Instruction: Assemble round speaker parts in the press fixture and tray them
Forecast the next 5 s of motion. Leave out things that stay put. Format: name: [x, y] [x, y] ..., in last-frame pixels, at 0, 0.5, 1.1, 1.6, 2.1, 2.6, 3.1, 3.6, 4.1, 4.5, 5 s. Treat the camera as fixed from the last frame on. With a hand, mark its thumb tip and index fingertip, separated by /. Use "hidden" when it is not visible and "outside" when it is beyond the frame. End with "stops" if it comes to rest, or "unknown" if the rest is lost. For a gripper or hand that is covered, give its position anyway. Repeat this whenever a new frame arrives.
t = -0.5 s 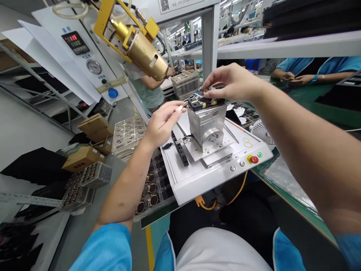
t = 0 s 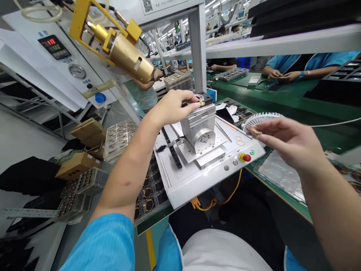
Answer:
rose-gold ring housing: [253, 132] [252, 169] [226, 205] [221, 209] [228, 219] [221, 218] [211, 207] [213, 217] [224, 217] [221, 215] [213, 205]
black disc with flex cable: [321, 205] [321, 205] [321, 205] [323, 201] [249, 206] [221, 185] [215, 184] [206, 182] [222, 187] [223, 189] [216, 204]
left hand: [201, 110]/[198, 106] [203, 148]/[199, 128] [224, 213]/[223, 195] [222, 214]/[221, 198] [222, 219]/[234, 208] [218, 229]/[219, 190] [210, 216]/[212, 185] [220, 235]/[204, 186] [233, 240]/[222, 196] [228, 234]/[226, 200] [217, 223]/[210, 196]
right hand: [253, 138]/[255, 128] [243, 171]/[247, 153] [224, 222]/[224, 195] [316, 200]/[320, 199] [253, 205]/[256, 213] [223, 185]/[218, 181] [222, 178]/[226, 182] [220, 162]/[228, 163] [222, 188]/[220, 189] [221, 192]/[223, 192] [213, 207]/[222, 204]

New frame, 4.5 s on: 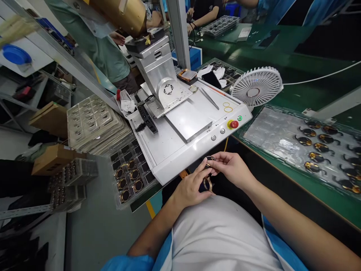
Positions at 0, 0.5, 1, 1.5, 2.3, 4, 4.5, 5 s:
rose-gold ring housing: [208, 184] [200, 177] [202, 179] [200, 178] [196, 172] hidden hidden hidden
rose-gold ring housing: [131, 164] [131, 164] [131, 164] [131, 164] [131, 164] [131, 164] [132, 167] [125, 158]
black disc with flex cable: [209, 160] [202, 177] [204, 177] [202, 176] [198, 173] hidden hidden hidden
left hand: [215, 197]/[212, 170] [203, 192]/[196, 169] [206, 193]/[196, 170] [204, 191]/[194, 171] [205, 182]/[194, 161] [175, 174]/[173, 173] [134, 171]/[135, 171] [127, 159]/[124, 167]
right hand: [207, 164]/[209, 163] [200, 179]/[208, 174] [202, 181]/[207, 171] [194, 181]/[205, 178] [205, 115]/[216, 121] unknown

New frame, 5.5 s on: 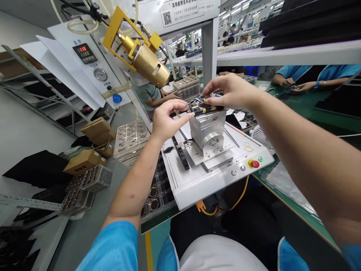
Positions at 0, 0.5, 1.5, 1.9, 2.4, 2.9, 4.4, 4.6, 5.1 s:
rose-gold ring housing: [204, 99] [264, 135] [235, 203] [229, 208] [230, 212] [243, 228] [234, 226] [231, 223] [228, 221]
rose-gold ring housing: [185, 110] [206, 102] [199, 101] [199, 101] hidden hidden hidden hidden hidden
black disc with flex cable: [347, 197] [347, 197] [347, 197] [347, 197] [343, 190] [249, 199] [229, 189] [227, 190] [231, 194]
left hand: [194, 115]/[186, 110] [212, 110]/[210, 111] [229, 209]/[227, 194] [230, 214]/[227, 198] [231, 220]/[227, 204] [241, 247]/[241, 205] [242, 249]/[231, 199] [240, 250]/[228, 200] [234, 241]/[232, 204]
right hand: [204, 103]/[204, 97] [262, 139]/[265, 132] [237, 217]/[235, 185] [260, 197]/[261, 187] [328, 190]/[345, 195] [247, 198]/[239, 191] [227, 189]/[223, 185] [227, 190]/[227, 192] [228, 198]/[229, 199]

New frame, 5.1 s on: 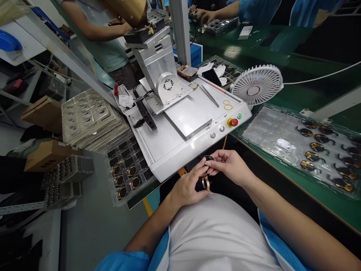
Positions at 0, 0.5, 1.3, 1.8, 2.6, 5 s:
rose-gold ring housing: [206, 183] [205, 182] [198, 176] [197, 175] [189, 170] hidden
black disc with flex cable: [208, 160] [210, 163] [203, 174] [204, 172] [192, 169] hidden
left hand: [212, 196]/[210, 167] [210, 196]/[203, 162] [201, 189]/[191, 167] [200, 187]/[190, 167] [189, 177]/[184, 163] [134, 176]/[131, 182]
right hand: [205, 164]/[207, 163] [208, 161]/[211, 164] [198, 178]/[204, 168] [194, 175]/[202, 167] [186, 161]/[199, 159] unknown

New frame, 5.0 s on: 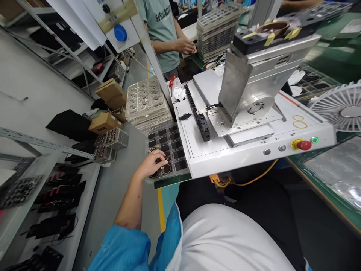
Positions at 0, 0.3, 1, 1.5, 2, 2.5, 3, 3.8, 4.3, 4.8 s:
rose-gold ring housing: [272, 28] [272, 28] outside [305, 154] [302, 171] [250, 183] [250, 190] [250, 199] [243, 189] [247, 197]
rose-gold ring housing: [164, 160] [174, 143] [214, 92] [258, 37] [251, 36] [251, 36] hidden hidden hidden hidden
black disc with flex cable: outside outside outside outside outside outside outside [257, 177] [250, 167] [245, 163]
left hand: [168, 161]/[164, 165] [177, 144]/[172, 149] outside/[262, 40] [288, 52]/[276, 30] [251, 178]/[251, 167] [255, 188]/[249, 174] [254, 196]/[250, 182] [252, 212]/[253, 174] [245, 198]/[246, 168] [248, 210]/[246, 169]

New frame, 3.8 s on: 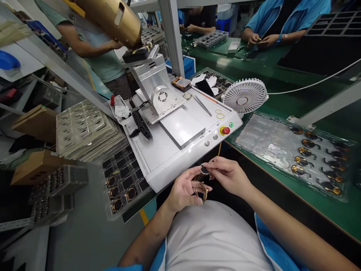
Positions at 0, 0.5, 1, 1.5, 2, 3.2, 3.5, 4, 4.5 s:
rose-gold ring housing: [201, 193] [195, 187] [203, 191] [203, 192] [192, 181] [195, 186] [196, 187] [186, 176] [189, 176]
black disc with flex cable: [205, 169] [197, 165] [193, 161] [201, 165] [201, 178] [195, 185] [196, 186] [186, 177] [188, 176]
left hand: [203, 206]/[201, 169] [196, 195]/[195, 166] [208, 201]/[195, 167] [209, 204]/[203, 177] [197, 193]/[191, 171] [197, 199]/[190, 176] [199, 198]/[191, 178] [189, 185]/[185, 170] [198, 184]/[186, 162]
right hand: [209, 168]/[202, 169] [202, 129]/[207, 130] [193, 166]/[193, 158] [197, 172]/[199, 167] [197, 178]/[204, 179] [189, 189]/[201, 176] [189, 187]/[203, 188] [191, 152]/[202, 152] [191, 157]/[202, 160]

